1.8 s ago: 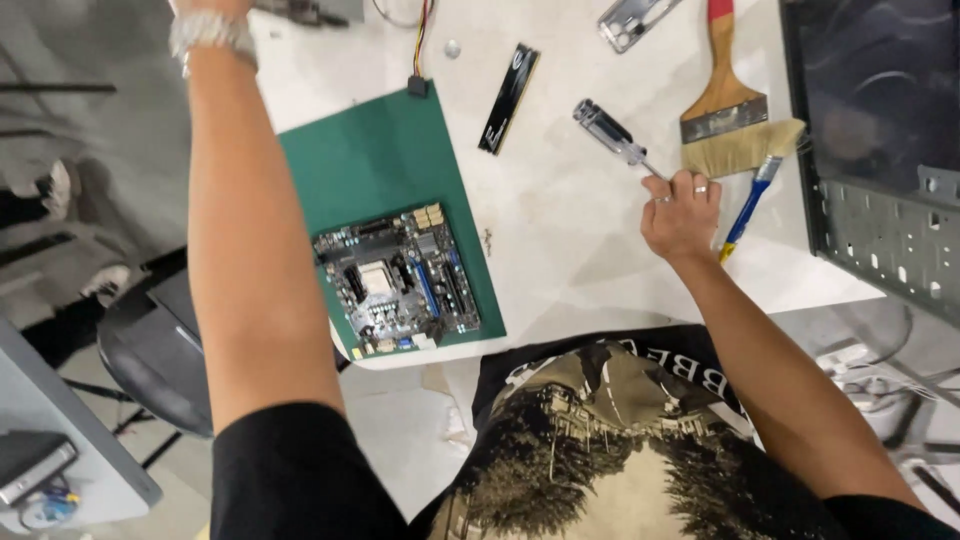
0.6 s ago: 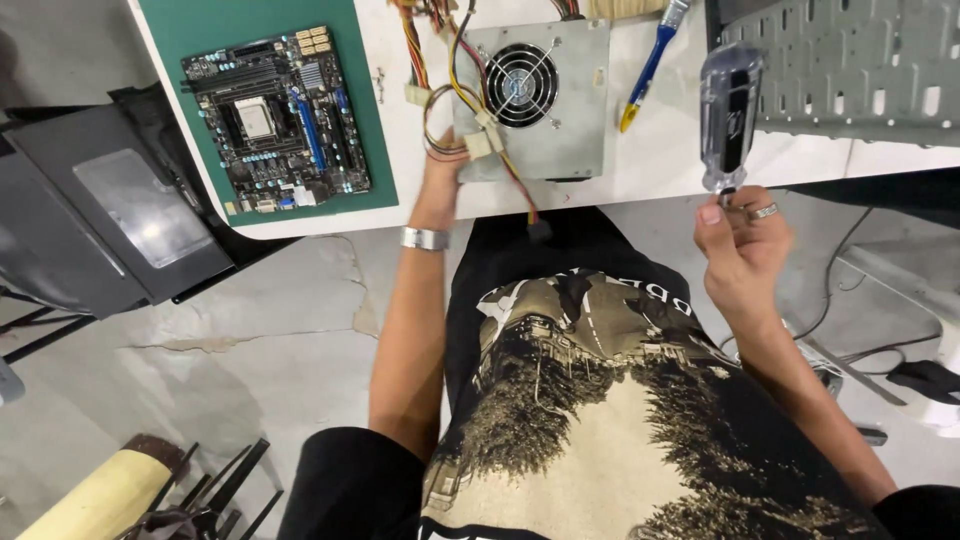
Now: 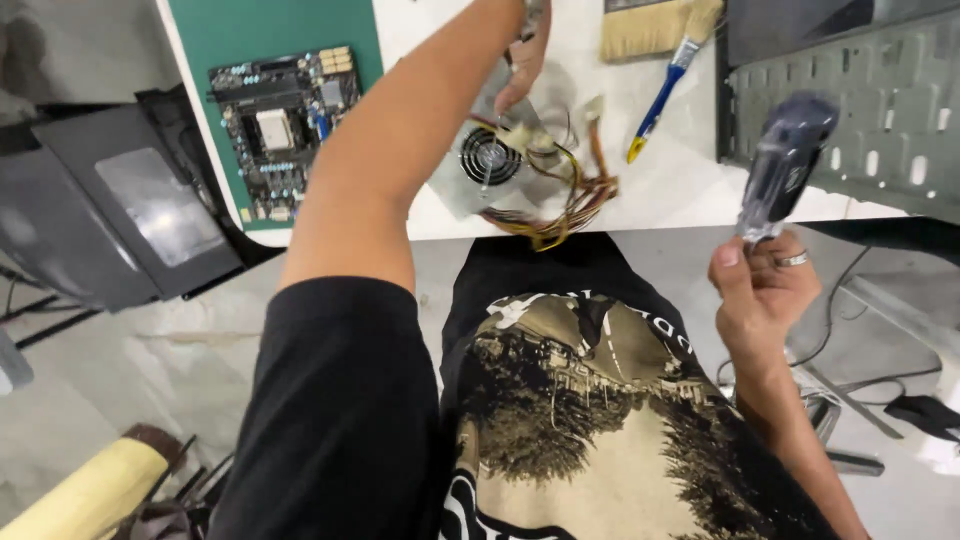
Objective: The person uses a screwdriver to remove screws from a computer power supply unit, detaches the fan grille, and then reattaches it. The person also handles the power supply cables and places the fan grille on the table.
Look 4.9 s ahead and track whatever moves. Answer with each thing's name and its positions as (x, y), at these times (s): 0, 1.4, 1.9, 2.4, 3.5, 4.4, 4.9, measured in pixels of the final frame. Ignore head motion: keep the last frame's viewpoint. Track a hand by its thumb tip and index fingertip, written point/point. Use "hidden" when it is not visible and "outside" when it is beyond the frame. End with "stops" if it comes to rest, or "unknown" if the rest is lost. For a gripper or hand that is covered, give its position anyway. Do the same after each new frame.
screwdriver with clear and black handle: (777, 180) (751, 58) hidden hidden outside (594, 77) (576, 95)
grey power supply unit with cables: (502, 153) (515, 122) (522, 111) (528, 101) (521, 104) (514, 109) (511, 106)
left hand: (491, 102)/(499, 104) (530, 117)/(531, 85) unknown
right hand: (726, 248)/(731, 266) (662, 68)/(711, 39) unknown

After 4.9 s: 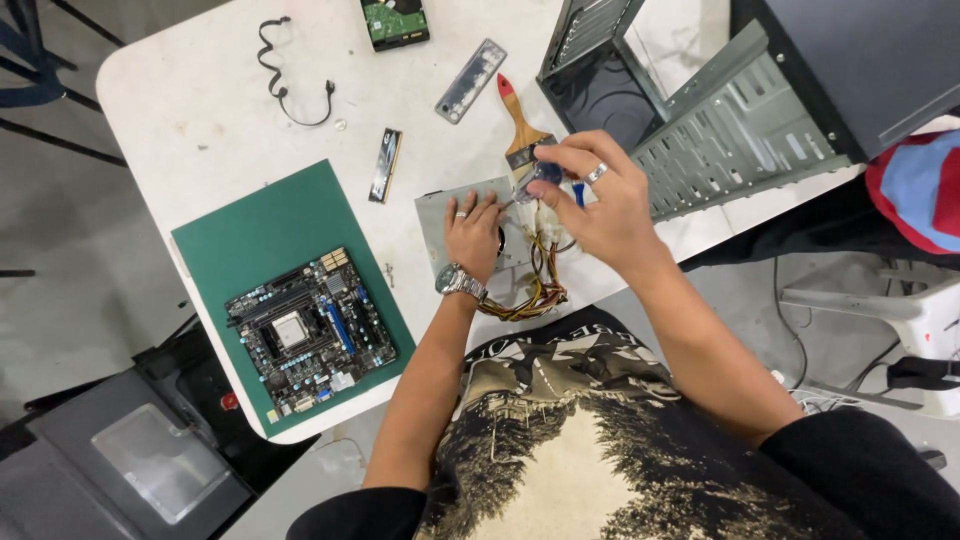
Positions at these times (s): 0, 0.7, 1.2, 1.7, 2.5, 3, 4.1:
screwdriver with clear and black handle: (535, 183) (529, 180) (535, 183) (503, 179) (516, 171) (519, 166) (514, 156)
right hand: (529, 180)/(535, 158) (536, 174)/(537, 137) (537, 174)/(551, 148) (494, 204)/(475, 164) (524, 109)/(518, 129) (520, 133)/(527, 156) (501, 110)/(509, 87)

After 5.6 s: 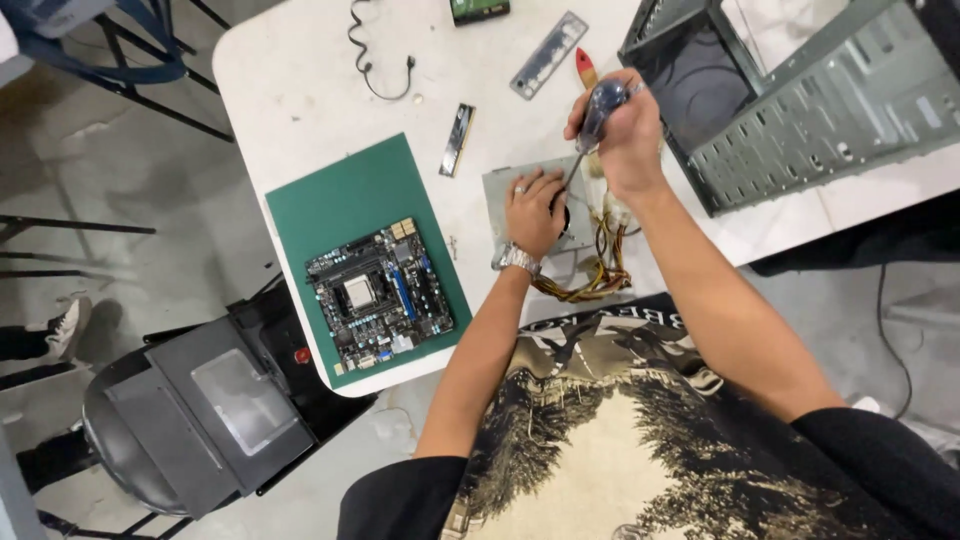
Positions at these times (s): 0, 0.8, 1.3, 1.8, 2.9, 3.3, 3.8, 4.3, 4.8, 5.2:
screwdriver with clear and black handle: (595, 120) (610, 163) (602, 144) (573, 137) (596, 138) (600, 134) (612, 122) (582, 152) (604, 127) (686, 114)
left hand: (564, 190)/(565, 181) (567, 194)/(562, 189) (567, 191)/(560, 196) (570, 194)/(563, 187) (571, 196)/(567, 188) (570, 198)/(568, 191) (568, 197)/(567, 193) (575, 192)/(573, 184) (577, 186)/(570, 176) (514, 186)/(514, 182)
right hand: (615, 99)/(602, 94) (634, 88)/(589, 162) (568, 137)/(602, 115) (569, 154)/(582, 88) (586, 151)/(600, 99) (628, 130)/(602, 103) (632, 119)/(646, 67) (616, 145)/(593, 118) (597, 142)/(625, 72) (671, 120)/(739, 43)

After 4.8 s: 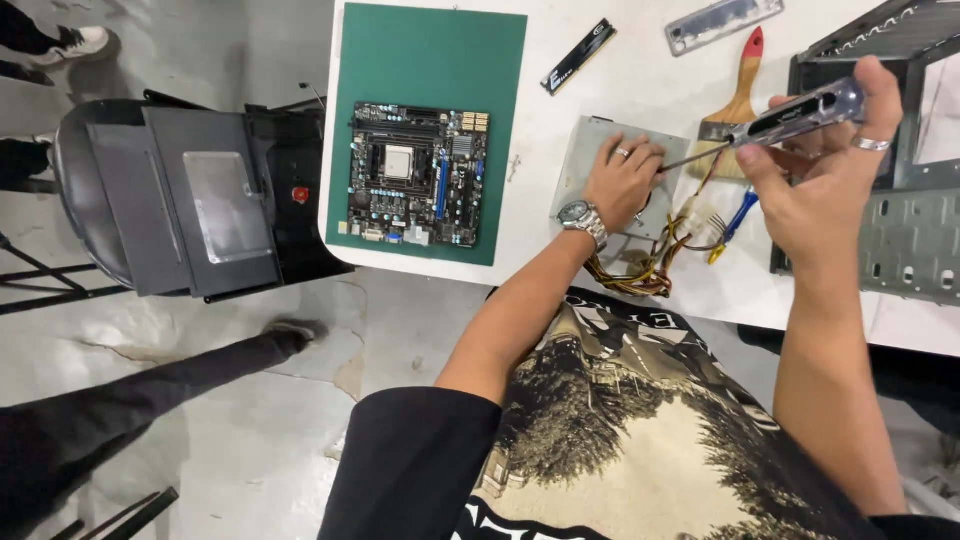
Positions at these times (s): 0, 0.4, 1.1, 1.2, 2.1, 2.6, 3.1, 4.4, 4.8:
screwdriver with clear and black handle: (775, 125) (882, 159) (797, 187) (799, 187) (762, 198) (714, 220) (739, 204) (742, 179) (728, 156)
left hand: (665, 171)/(663, 157) (607, 136)/(608, 132) (623, 209)/(632, 187) (644, 228)/(644, 205) (644, 225)/(643, 209) (641, 226)/(643, 207) (651, 217)/(651, 205) (647, 219)/(637, 210) (652, 219)/(639, 212)
right hand: (751, 137)/(854, 74) (850, 157)/outside (785, 195)/(880, 149) (785, 193)/(884, 146) (746, 216)/(824, 170) (711, 233)/(723, 206) (707, 212)/(743, 181) (682, 203)/(715, 193) (667, 174)/(695, 174)

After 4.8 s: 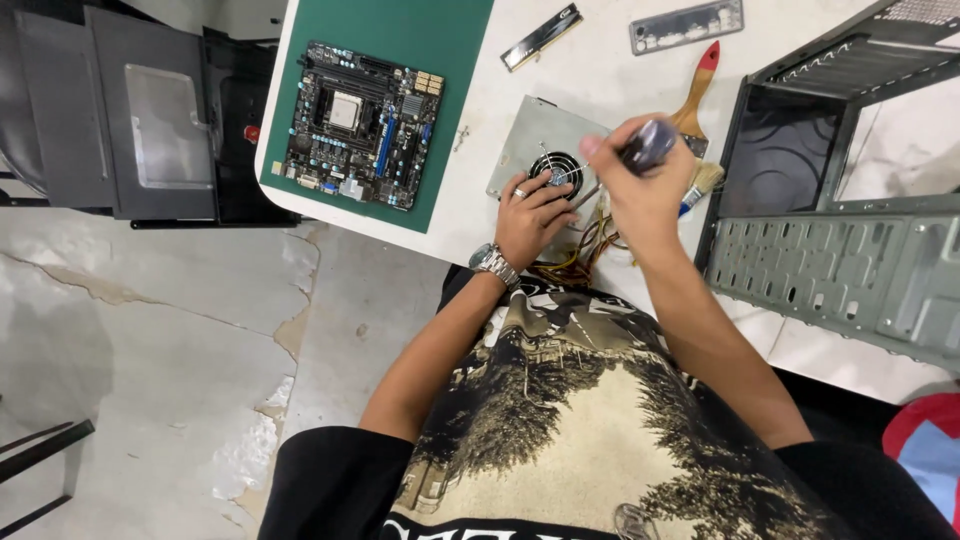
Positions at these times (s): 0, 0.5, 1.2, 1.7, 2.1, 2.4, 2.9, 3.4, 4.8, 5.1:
screwdriver with clear and black handle: (633, 156) (634, 169) (626, 160) (635, 175) (650, 187) (641, 191) (610, 145) (640, 173) (654, 88) (664, 102)
right hand: (575, 164)/(603, 170) (579, 159)/(635, 136) (579, 174)/(597, 183) (592, 186)/(605, 185) (597, 227)/(617, 217) (598, 203)/(612, 193) (571, 165)/(589, 148) (598, 192)/(612, 178) (646, 52)/(649, 53) (643, 73)/(656, 86)

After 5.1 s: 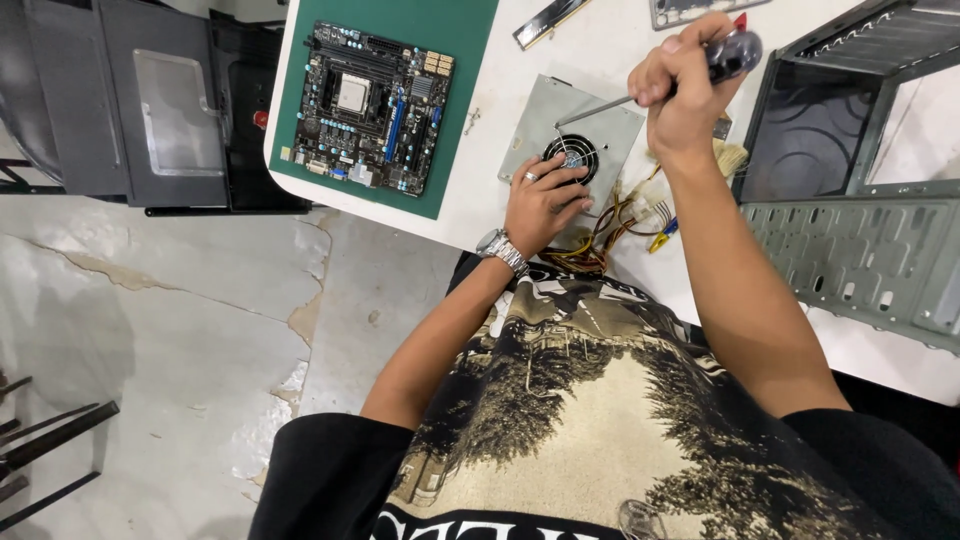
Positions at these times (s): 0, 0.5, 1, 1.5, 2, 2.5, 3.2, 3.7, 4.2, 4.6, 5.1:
screwdriver with clear and black handle: (687, 75) (638, 135) (636, 160) (608, 184) (587, 204) (649, 84) (622, 32) (623, 53) (612, 63) (606, 61) (592, 92)
left hand: (591, 201)/(588, 193) (593, 199)/(588, 191) (598, 197)/(592, 187) (599, 194)/(592, 183) (598, 187)/(590, 178) (574, 155)/(574, 148) (543, 130)/(564, 114) (565, 134)/(568, 120) (577, 128)/(571, 123) stops
right hand: (665, 44)/(679, 58) (586, 112)/(608, 130) (581, 130)/(609, 151) (556, 159)/(584, 178) (539, 184)/(567, 198) (618, 57)/(638, 80) (585, 2)/(610, 26) (583, 56)/(612, 57) (574, 34)/(588, 50) (575, 92)/(600, 73) (554, 127)/(583, 99)

